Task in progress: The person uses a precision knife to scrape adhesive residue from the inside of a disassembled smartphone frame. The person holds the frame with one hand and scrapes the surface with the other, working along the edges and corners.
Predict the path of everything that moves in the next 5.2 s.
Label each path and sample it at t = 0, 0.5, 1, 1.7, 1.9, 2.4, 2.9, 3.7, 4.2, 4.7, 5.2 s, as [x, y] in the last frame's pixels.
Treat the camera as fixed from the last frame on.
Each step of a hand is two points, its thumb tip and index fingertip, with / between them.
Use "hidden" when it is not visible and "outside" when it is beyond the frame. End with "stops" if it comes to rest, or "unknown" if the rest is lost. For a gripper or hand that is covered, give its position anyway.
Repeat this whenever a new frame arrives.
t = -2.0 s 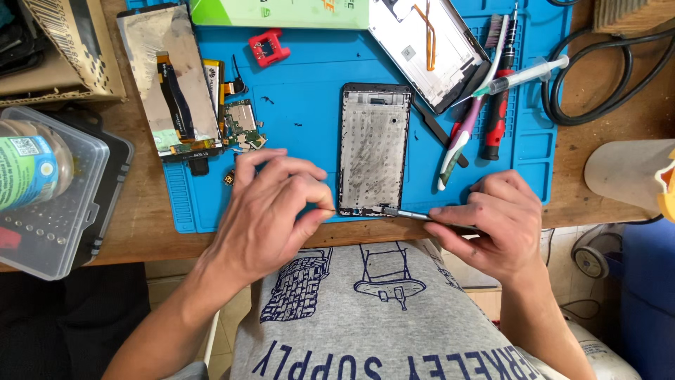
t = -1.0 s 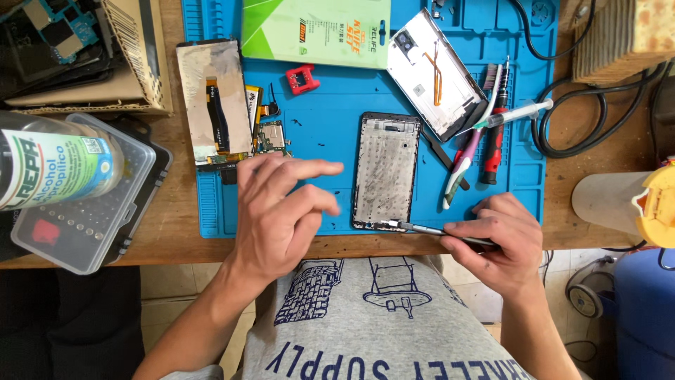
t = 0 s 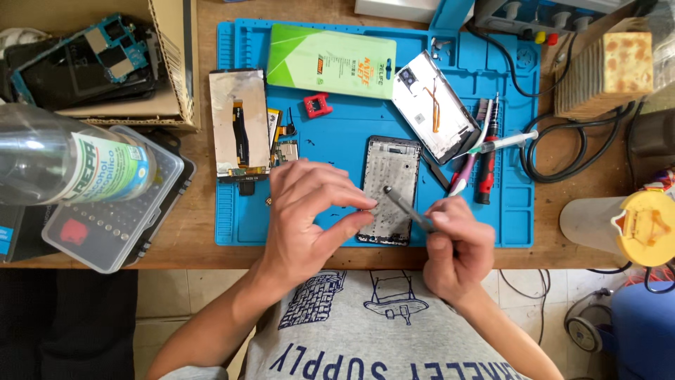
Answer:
gray metal precision knife: [416, 216] [399, 219] [400, 220] [414, 210] [413, 210] [401, 215] [392, 229] [508, 244] [492, 246] [481, 250] [482, 247]
left hand: [374, 213]/[369, 207] [367, 210]/[371, 190] [365, 202]/[362, 189] [339, 190]/[346, 210] [327, 184]/[343, 204] [359, 199]/[361, 184] [342, 202]/[343, 197] [392, 235]/[392, 221] [406, 217]/[398, 223] [360, 191]/[356, 189] [354, 196]/[317, 191]
right hand: [439, 241]/[437, 220] [423, 229]/[412, 214] [425, 232]/[415, 217] [446, 222]/[438, 208] [445, 220]/[437, 206] [424, 216]/[414, 207] [403, 261]/[431, 228] [539, 254]/[513, 245] [510, 251]/[486, 245] [497, 257]/[478, 254] [494, 252]/[487, 246]

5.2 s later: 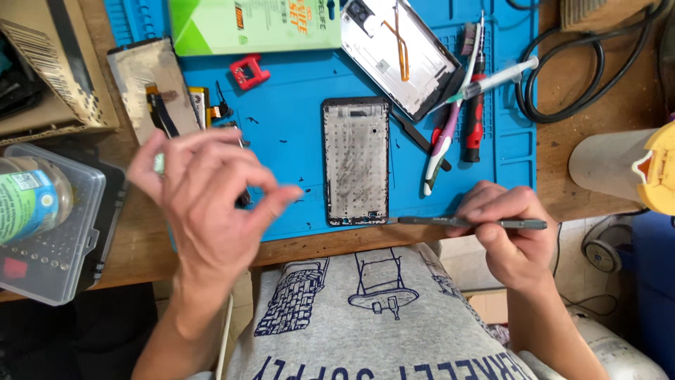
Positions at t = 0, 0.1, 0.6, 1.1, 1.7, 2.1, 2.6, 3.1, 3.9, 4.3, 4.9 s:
gray metal precision knife: [468, 222] [468, 223] [457, 230] [443, 227] [438, 221] [443, 219] [440, 219] [441, 220] [440, 219] [451, 222] [443, 217]
left hand: [299, 191]/[262, 185] [316, 182]/[291, 180] [331, 223]/[338, 167] [326, 221]/[339, 166] [328, 220]/[337, 170] [329, 220]/[337, 172] [327, 220]/[336, 175] [324, 221]/[335, 178] [324, 223]/[333, 178] [323, 223]/[333, 179] [326, 220]/[329, 164]
right hand: [482, 229]/[474, 219] [478, 231]/[475, 219] [469, 240]/[470, 232] [453, 238]/[447, 222] [444, 226]/[440, 216] [449, 225]/[444, 214] [442, 223]/[435, 214] [452, 227]/[444, 215] [447, 227]/[442, 213] [453, 230]/[456, 214] [441, 222]/[446, 214]

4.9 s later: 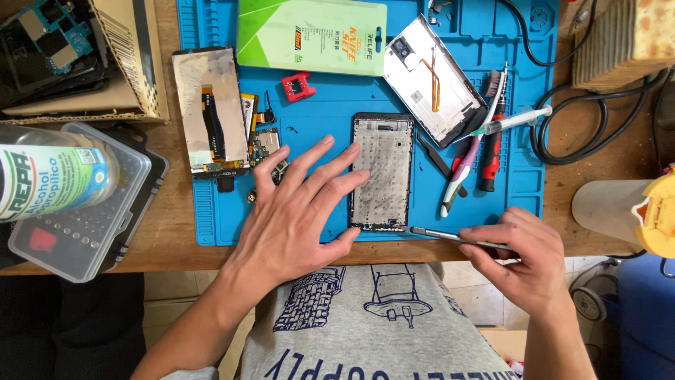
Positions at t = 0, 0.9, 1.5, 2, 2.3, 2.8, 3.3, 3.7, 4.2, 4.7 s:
gray metal precision knife: [461, 239] [460, 238] [446, 235] [458, 237] [451, 235] [459, 236] [471, 224] [492, 227] [475, 243] [452, 240]
left hand: [354, 228]/[366, 176] [358, 226]/[365, 178] [358, 226]/[366, 178] [358, 227]/[367, 180] [358, 227]/[367, 180] [357, 228]/[368, 183] [383, 232]/[384, 212] [397, 204]/[393, 216] [382, 206]/[377, 210] [322, 172]/[323, 171]
right hand: [459, 243]/[465, 235] [458, 242]/[467, 236] [440, 240]/[450, 232] [457, 241]/[465, 234] [446, 239]/[456, 232] [461, 244]/[466, 229] [481, 227]/[479, 219] [502, 232]/[501, 223] [475, 244]/[480, 236] [452, 247]/[459, 234]

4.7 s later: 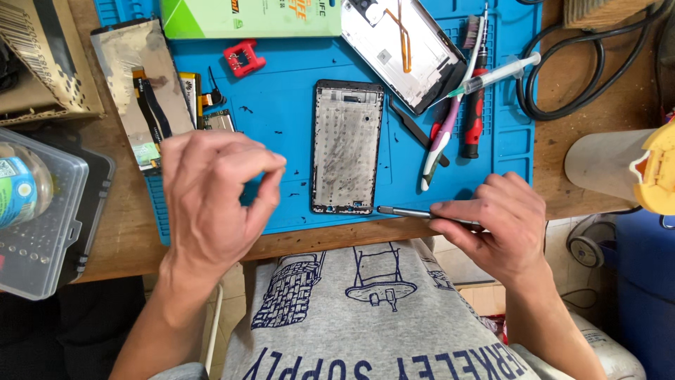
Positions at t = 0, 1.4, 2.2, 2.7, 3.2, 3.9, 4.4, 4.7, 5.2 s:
black smartphone frame with silver inner plate: [347, 148] [344, 148] [341, 147] [336, 148] [331, 176] [343, 196] stops
gray metal precision knife: [430, 216] [437, 197] [449, 180] [475, 178] [465, 174] [426, 210] [410, 217] [390, 222] [388, 225]
left hand: [277, 157]/[274, 157] [346, 203]/[341, 205] [364, 242]/[312, 147] [338, 215]/[299, 125] [314, 222]/[282, 144] [310, 230]/[292, 164] [306, 231]/[297, 154] [312, 221]/[287, 170] [317, 221]/[288, 168]
right hand: [430, 224]/[438, 208] [443, 200]/[455, 197] [457, 194]/[468, 177] [495, 190]/[483, 177] [483, 183]/[475, 172] [430, 218]/[440, 198] [406, 227]/[420, 211] [391, 230]/[395, 211] [389, 233]/[392, 218]

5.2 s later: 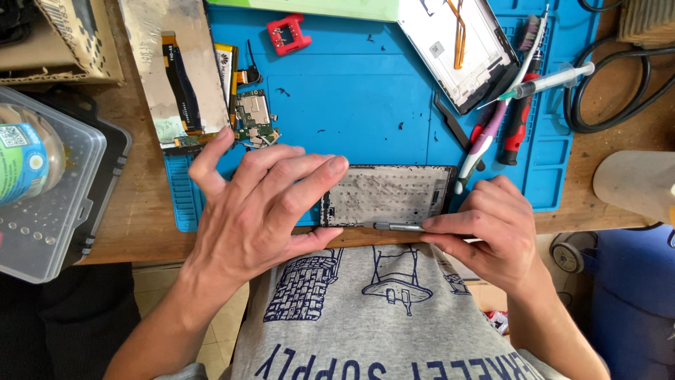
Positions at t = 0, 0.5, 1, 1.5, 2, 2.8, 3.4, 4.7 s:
left hand: [344, 217]/[333, 162] [348, 215]/[335, 162] [357, 223]/[337, 159] [355, 221]/[338, 165] [354, 224]/[339, 169] [354, 221]/[338, 170] [355, 225]/[335, 168] [350, 240]/[336, 192]

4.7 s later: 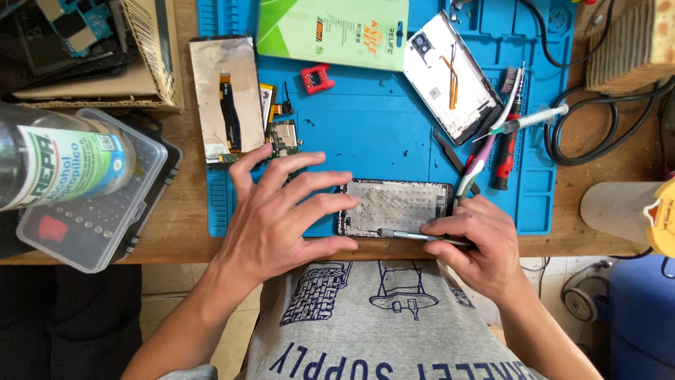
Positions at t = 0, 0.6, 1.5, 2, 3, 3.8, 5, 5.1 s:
black smartphone frame with silver inner plate: [394, 209] [397, 213] [397, 213] [397, 213] [397, 213] [403, 209] [379, 217] [379, 217]
gray metal precision knife: [424, 237] [433, 227] [434, 230] [433, 229] [438, 228] [519, 205] [492, 221] [493, 222]
left hand: [364, 242]/[353, 202] [350, 205]/[343, 200] [391, 231]/[374, 201] [380, 213]/[370, 214] [324, 187]/[327, 190] [386, 252]/[383, 168] [360, 245]/[344, 173] [362, 244]/[344, 174]
right hand: [427, 247]/[427, 231] [453, 226]/[440, 222] [449, 225]/[439, 225] [449, 228]/[439, 225] [456, 222]/[440, 221] [521, 209]/[523, 197] [490, 227]/[500, 216] [490, 229]/[500, 218]

